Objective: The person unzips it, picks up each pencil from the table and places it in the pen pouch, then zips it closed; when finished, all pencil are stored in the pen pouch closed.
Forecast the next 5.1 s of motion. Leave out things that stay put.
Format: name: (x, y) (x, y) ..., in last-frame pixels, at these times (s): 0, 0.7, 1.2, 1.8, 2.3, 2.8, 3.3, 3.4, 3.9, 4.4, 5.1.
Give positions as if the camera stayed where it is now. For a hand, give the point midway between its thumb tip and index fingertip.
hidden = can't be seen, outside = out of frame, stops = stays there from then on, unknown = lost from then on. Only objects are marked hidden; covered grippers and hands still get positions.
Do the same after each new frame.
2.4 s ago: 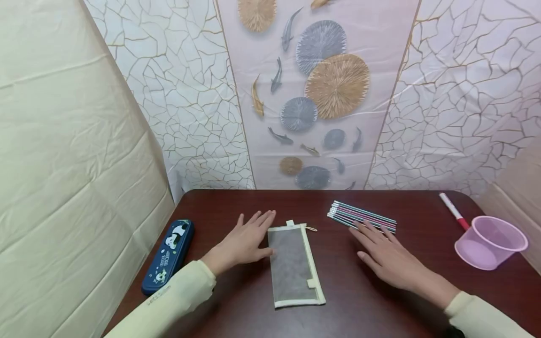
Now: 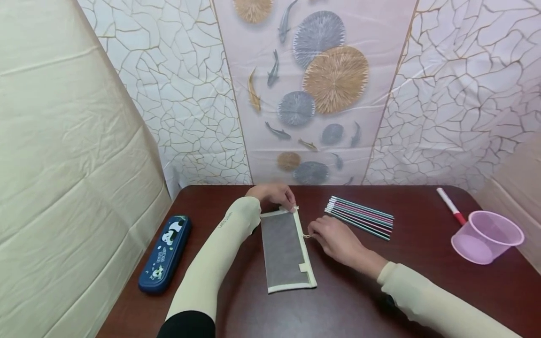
mesh zipper pen pouch: (287, 251) (287, 241) (288, 244) (299, 250) (299, 248) (296, 257) (296, 258) (295, 258) (294, 257) (301, 246) (300, 251)
left hand: (297, 209) (294, 202) (298, 202) (305, 205) (313, 204) (316, 245) (314, 244) (313, 244) (311, 244) (292, 234) (291, 233)
right hand: (318, 234) (329, 264) (326, 266) (321, 238) (321, 236) (317, 234) (317, 236) (316, 237) (315, 236) (326, 237) (322, 235)

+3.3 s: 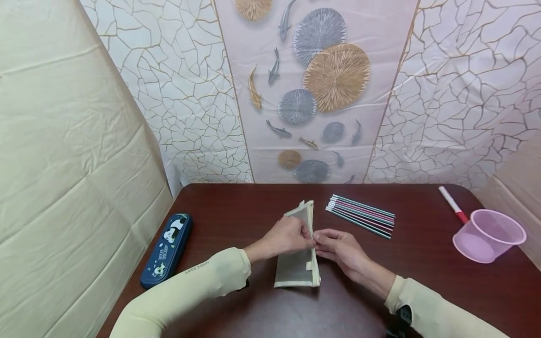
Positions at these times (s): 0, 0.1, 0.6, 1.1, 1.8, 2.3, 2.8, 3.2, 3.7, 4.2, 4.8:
mesh zipper pen pouch: (297, 256) (296, 256) (295, 255) (301, 244) (301, 249) (299, 253) (295, 255) (293, 255) (290, 256) stops
left hand: (314, 242) (314, 242) (312, 242) (292, 232) (292, 231) (298, 234) stops
right hand: (317, 234) (317, 235) (315, 234) (327, 235) (323, 233) (348, 207) (372, 201) (375, 205) stops

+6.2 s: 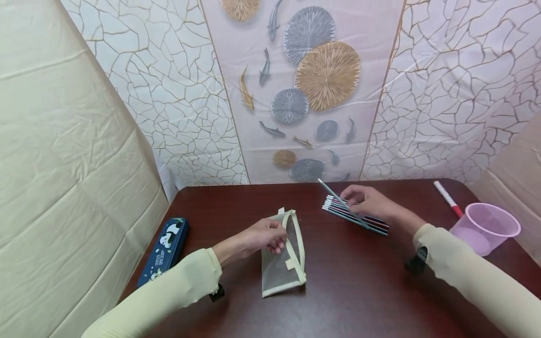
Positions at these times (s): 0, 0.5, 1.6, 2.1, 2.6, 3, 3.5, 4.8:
teal striped pencil: (343, 202) (315, 243) (299, 250) (302, 252) hidden hidden hidden (269, 265)
right hand: (349, 205) (321, 241) (302, 241) (302, 243) (305, 236) (327, 215) (358, 197) (365, 203)

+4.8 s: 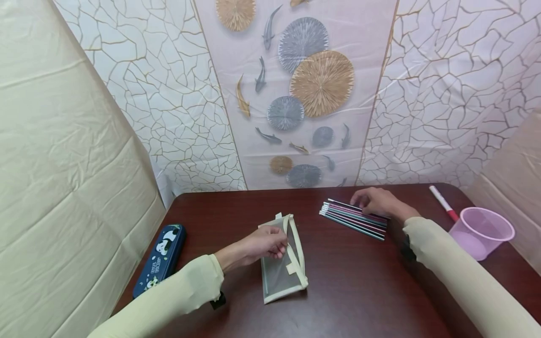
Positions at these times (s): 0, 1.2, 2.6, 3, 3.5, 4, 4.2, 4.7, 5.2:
dark striped pencil: (358, 208) (321, 246) (298, 255) (292, 261) (281, 267) stops
right hand: (362, 208) (323, 239) (300, 251) (299, 250) (318, 231) (353, 208) (361, 206) stops

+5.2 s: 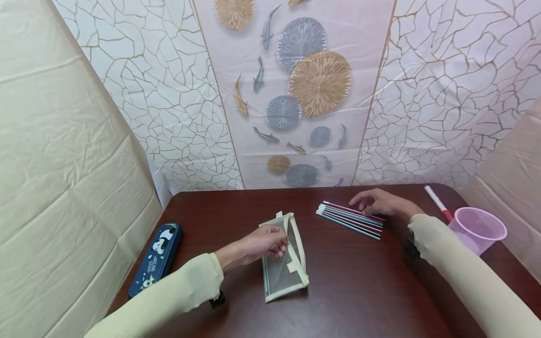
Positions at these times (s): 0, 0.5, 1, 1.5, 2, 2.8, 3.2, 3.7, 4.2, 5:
pink striped pencil: (353, 210) (354, 210) (341, 204) (311, 243) (307, 249) (297, 250) (299, 254) (291, 260) (272, 272) (271, 271)
right hand: (361, 209) (361, 209) (347, 206) (315, 238) (310, 246) (300, 244) (300, 246) (296, 246) (315, 224) (358, 208)

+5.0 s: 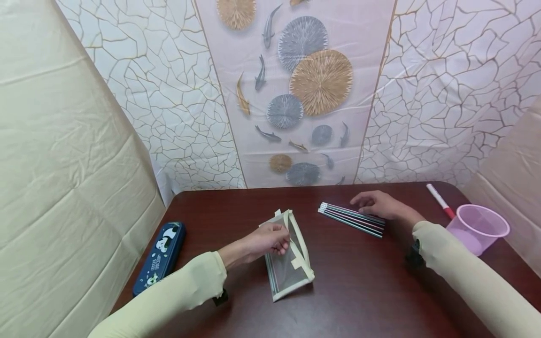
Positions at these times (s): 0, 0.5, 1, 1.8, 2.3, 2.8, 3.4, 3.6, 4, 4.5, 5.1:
pink striped pencil: (353, 211) (353, 211) (356, 206) (355, 203) (339, 200) (325, 230) (312, 243) (307, 247) (305, 248) (295, 257) (286, 265)
right hand: (360, 206) (363, 209) (362, 207) (360, 204) (349, 202) (330, 229) (315, 240) (309, 242) (305, 242) (303, 243) (326, 219)

